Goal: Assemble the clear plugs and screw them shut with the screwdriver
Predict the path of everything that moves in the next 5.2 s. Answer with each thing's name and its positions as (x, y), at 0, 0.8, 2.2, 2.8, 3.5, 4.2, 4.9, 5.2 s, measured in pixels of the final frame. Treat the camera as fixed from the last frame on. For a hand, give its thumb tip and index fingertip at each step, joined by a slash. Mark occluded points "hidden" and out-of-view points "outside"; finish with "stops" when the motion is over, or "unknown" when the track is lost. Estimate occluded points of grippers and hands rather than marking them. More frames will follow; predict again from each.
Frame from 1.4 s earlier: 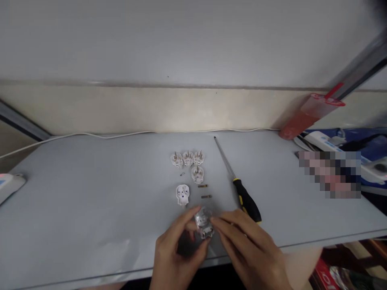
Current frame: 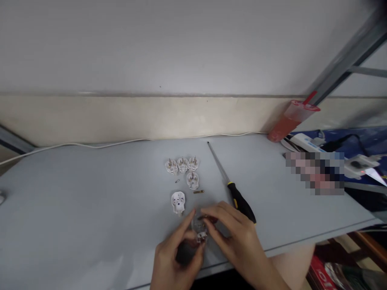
clear plug body: (200, 228) (198, 227) (196, 222) (193, 228) (203, 228) (197, 209) (205, 215) (202, 219)
white plug cover: (178, 202) (178, 202) (178, 202) (178, 202) (178, 202) (180, 203) (192, 218) (196, 218)
brass plug pin: (198, 192) (198, 192) (199, 196) (192, 225) hidden hidden hidden hidden
left hand: (198, 242)/(196, 210) (198, 243)/(195, 211) (197, 238)/(189, 209) (194, 242)/(192, 211) (205, 247)/(199, 209) (175, 212)/(179, 196) (195, 225)/(191, 209) (199, 228)/(197, 208)
right hand: (210, 223)/(201, 217) (208, 221)/(200, 220) (204, 195)/(199, 196) (201, 230)/(193, 231) (215, 219)/(201, 209) (202, 211)/(194, 199) (205, 214)/(200, 201) (201, 223)/(197, 209)

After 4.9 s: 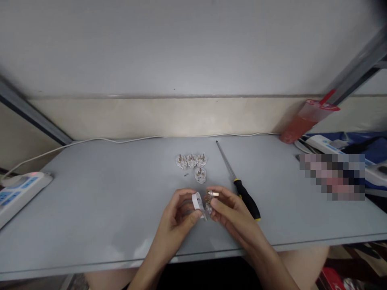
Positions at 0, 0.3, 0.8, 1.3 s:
left hand: (200, 209)/(197, 195) (204, 212)/(203, 196) (204, 214)/(202, 196) (202, 220)/(201, 199)
right hand: (210, 200)/(206, 191) (205, 207)/(203, 197) (204, 208)/(202, 198) (206, 215)/(205, 199)

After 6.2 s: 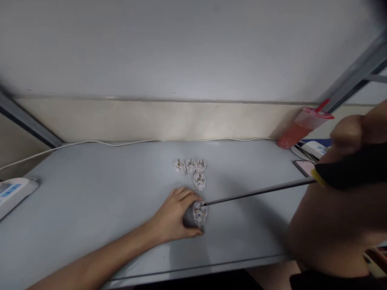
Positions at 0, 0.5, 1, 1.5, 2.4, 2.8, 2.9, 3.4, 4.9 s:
black and yellow screwdriver: hidden hidden (277, 149) (273, 141) (276, 146) (276, 145) (275, 145) (269, 139) (269, 142)
left hand: (202, 237)/(204, 204) (208, 240)/(206, 206) (210, 243)/(207, 207) (209, 240)/(207, 208) (208, 240)/(205, 209) (207, 239)/(205, 209) stops

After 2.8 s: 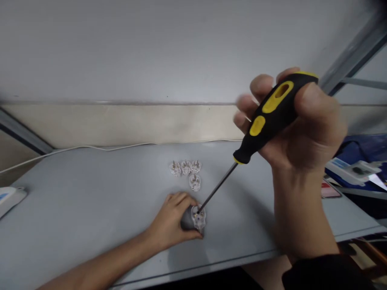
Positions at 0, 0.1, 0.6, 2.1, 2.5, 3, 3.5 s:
black and yellow screwdriver: (250, 143) (250, 143) (244, 138) (244, 141) (246, 141) (246, 142) (254, 147)
right hand: (305, 85)/(299, 80) (320, 75)/(300, 74) (311, 76)/(274, 64) (300, 80)/(294, 70) (307, 81)/(294, 71) (274, 92)/(299, 82) unknown

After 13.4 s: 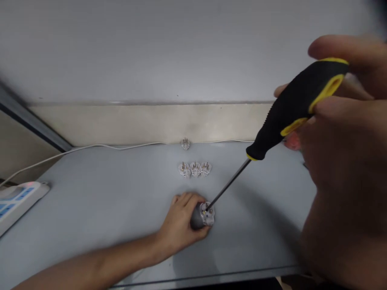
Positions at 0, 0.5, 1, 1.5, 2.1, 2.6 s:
black and yellow screwdriver: (266, 139) (256, 135) (281, 126) (310, 114) (302, 161) (251, 206)
left hand: (203, 226)/(207, 207) (203, 225)/(206, 206) (205, 223)/(205, 199) (199, 200)/(199, 193) (189, 197)/(191, 196) (191, 195)/(190, 194)
right hand: (306, 108)/(313, 50) (292, 120)/(320, 28) unknown

